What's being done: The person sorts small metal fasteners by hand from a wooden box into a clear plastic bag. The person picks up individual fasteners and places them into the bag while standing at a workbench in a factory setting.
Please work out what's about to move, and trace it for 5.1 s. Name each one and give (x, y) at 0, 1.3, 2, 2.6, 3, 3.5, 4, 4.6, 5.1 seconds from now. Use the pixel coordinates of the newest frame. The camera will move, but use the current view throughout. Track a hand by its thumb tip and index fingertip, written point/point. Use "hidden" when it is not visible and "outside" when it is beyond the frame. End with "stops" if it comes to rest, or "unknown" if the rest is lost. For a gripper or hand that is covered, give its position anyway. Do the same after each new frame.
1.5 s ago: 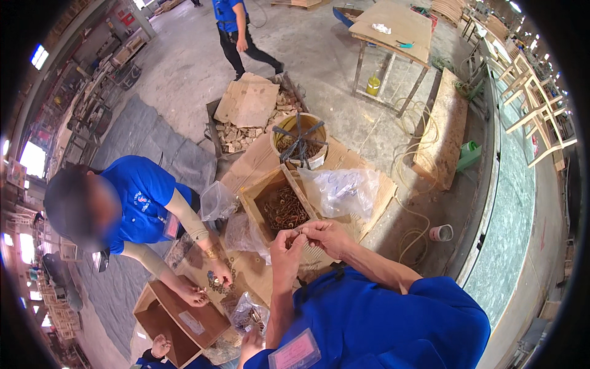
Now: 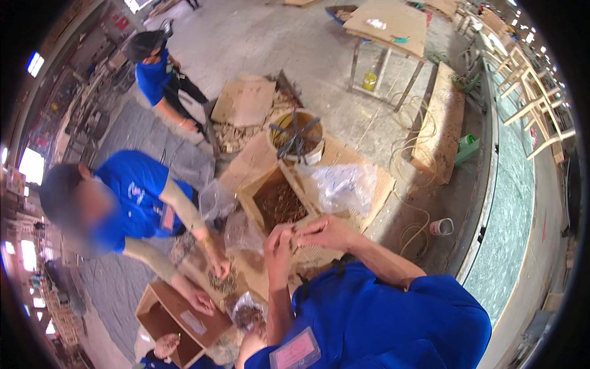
small brass bolt: (295, 232) (159, 311) hidden hidden hidden hidden hidden hidden hidden
small brass bolt: hidden hidden hidden hidden hidden (288, 263) (288, 250) hidden hidden
left hand: (286, 226)/(296, 225) (157, 312)/(161, 311) (244, 309)/(246, 314) (253, 303)/(252, 305) (251, 305)/(251, 304) (289, 269)/(283, 258) (292, 260)/(291, 251) (278, 261)/(278, 244) (291, 241)/(286, 236)
right hand: (302, 238)/(298, 235) (286, 234)/(278, 235) (278, 258)/(277, 263) (288, 272)/(287, 275) (290, 272)/(287, 276) (292, 258)/(288, 260) (293, 252)/(289, 250) (287, 266)/(281, 261) (297, 251)/(289, 247)

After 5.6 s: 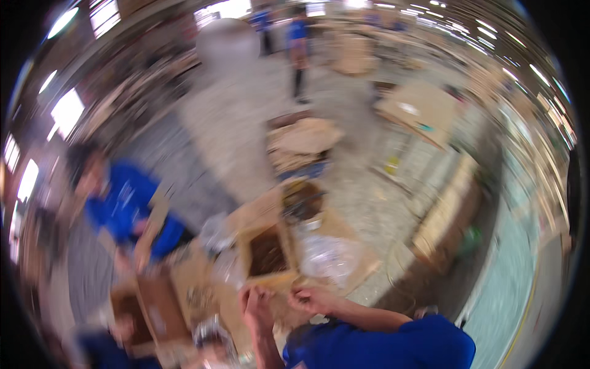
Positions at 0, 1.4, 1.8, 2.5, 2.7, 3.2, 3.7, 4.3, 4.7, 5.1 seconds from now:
left hand: (253, 292)/(252, 288) (130, 312)/(130, 310) (195, 337)/(196, 335) (218, 343)/(218, 345) (224, 330)/(224, 331) (268, 302)/(271, 302) (272, 304)/(271, 305) (258, 309)/(257, 302) (265, 313)/(261, 303) (266, 309)/(259, 302)
right hand: (296, 296)/(288, 292) (265, 302)/(260, 304) (269, 301)/(264, 302) (257, 318)/(255, 320) (261, 313)/(258, 315) (270, 297)/(267, 301) (270, 299)/(267, 302) (260, 304)/(256, 301) (261, 301)/(259, 302) (265, 300)/(261, 303)

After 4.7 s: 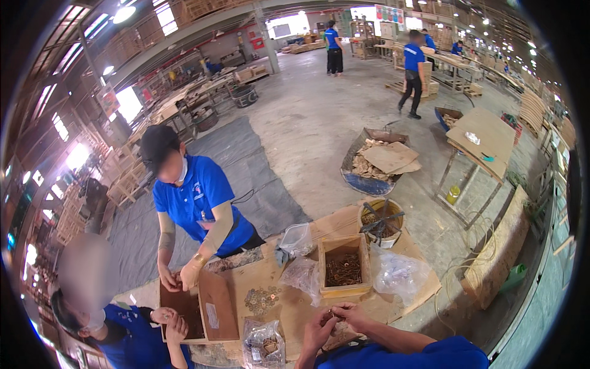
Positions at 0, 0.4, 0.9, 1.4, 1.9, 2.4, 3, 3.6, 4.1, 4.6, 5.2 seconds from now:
handful of small metal washers: hidden (342, 320) (338, 324) (343, 330) (345, 328) (341, 330) (338, 335) (341, 326) stops
small brass bolt: (331, 312) (329, 316) (324, 323) (249, 316) (180, 301) hidden hidden hidden hidden hidden hidden
small brass bolt: hidden hidden hidden hidden hidden hidden hidden (330, 319) (332, 319) (326, 321) (263, 309)
left hand: (337, 319)/(334, 310) (340, 316)/(332, 308) (323, 324)/(324, 320) (249, 318)/(248, 314) (178, 300)/(176, 299) (274, 340)/(273, 339) (267, 340)/(268, 342) (329, 321)/(330, 317) (329, 323)/(332, 317) (328, 325)/(329, 318) (261, 314)/(261, 310)
right hand: (335, 308)/(331, 309) (339, 308)/(333, 310) (332, 314)/(329, 317) (337, 323)/(332, 323) (339, 321)/(335, 321) (333, 322)/(330, 323) (329, 326)/(325, 328) (334, 317)/(327, 319) (337, 314)/(329, 319) (335, 318)/(329, 322) (338, 318)/(333, 318)

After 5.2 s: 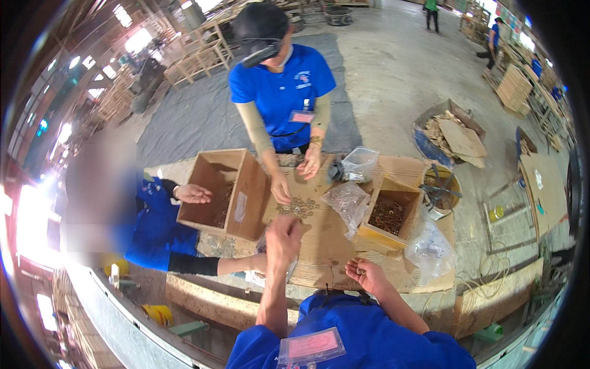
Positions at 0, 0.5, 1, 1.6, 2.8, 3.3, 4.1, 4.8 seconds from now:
left hand: (295, 224)/(297, 220) (213, 192)/(209, 188) (321, 276)/(318, 274) (333, 276)/(330, 272) (299, 269)/(294, 268) (293, 259)/(288, 258) (308, 254)/(308, 252) (349, 264)/(353, 258)
right hand: (358, 261)/(353, 259) (354, 263)/(349, 262) (350, 262)/(346, 262) (349, 265)/(345, 266) (342, 254)/(336, 257) (344, 256)/(339, 258) (340, 259)/(334, 259) (359, 255)/(349, 258)

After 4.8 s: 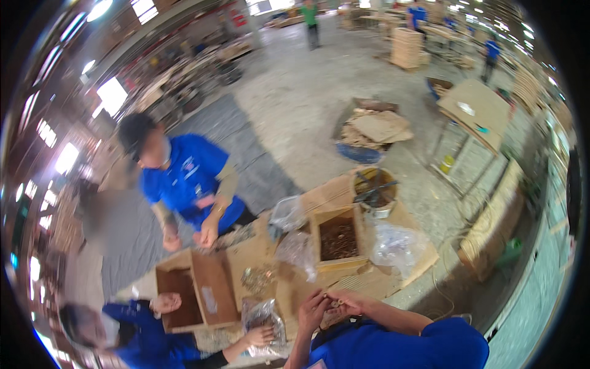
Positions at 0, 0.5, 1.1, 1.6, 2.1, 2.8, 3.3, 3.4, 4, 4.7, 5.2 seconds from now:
small brass bolt: (326, 295) (325, 298) (292, 305) (180, 294) hidden hidden hidden hidden hidden hidden hidden
left hand: (327, 301)/(327, 294) (329, 301)/(327, 291) (293, 305)/(293, 300) (186, 297)/(183, 294) (272, 320)/(269, 319) (280, 316)/(280, 319) (319, 300)/(317, 297) (322, 298)/(320, 295) (321, 299)/(322, 296) (317, 297)/(318, 293) (321, 298)/(324, 293)
right hand: (331, 290)/(324, 296) (327, 293)/(322, 297) (330, 291)/(328, 293) (333, 294)/(328, 294) (326, 302)/(320, 303) (320, 303)/(316, 304) (323, 300)/(317, 301) (325, 299)/(319, 301) (321, 299)/(314, 296) (322, 291)/(316, 290) (324, 293)/(317, 296)

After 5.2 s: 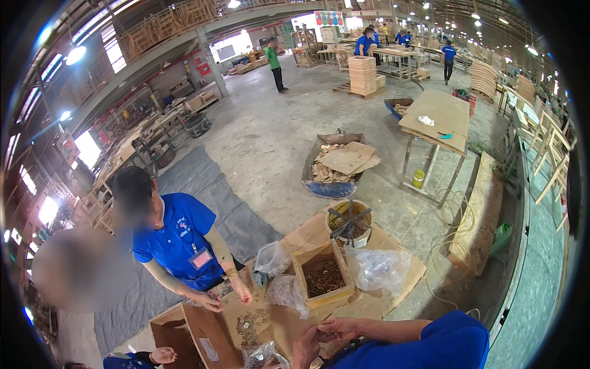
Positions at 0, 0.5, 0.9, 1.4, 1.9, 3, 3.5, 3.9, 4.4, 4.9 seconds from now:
small brass bolt: (322, 329) (317, 331) (312, 338) (219, 358) hidden hidden hidden hidden hidden hidden
left hand: (318, 332)/(319, 327) (318, 334)/(317, 327) (313, 339)/(311, 334) (221, 360)/(218, 358) outside/(224, 368) (274, 359)/(267, 358) (255, 360)/(254, 362) (266, 356)/(266, 360) (258, 357)/(257, 355) (239, 359)/(237, 358)
right hand: (319, 327)/(313, 331) (326, 323)/(324, 328) (324, 322)/(322, 328) (332, 331)/(327, 330) (333, 332)/(326, 330) (321, 332)/(317, 333) (309, 342)/(314, 347) (279, 357)/(281, 352) stops

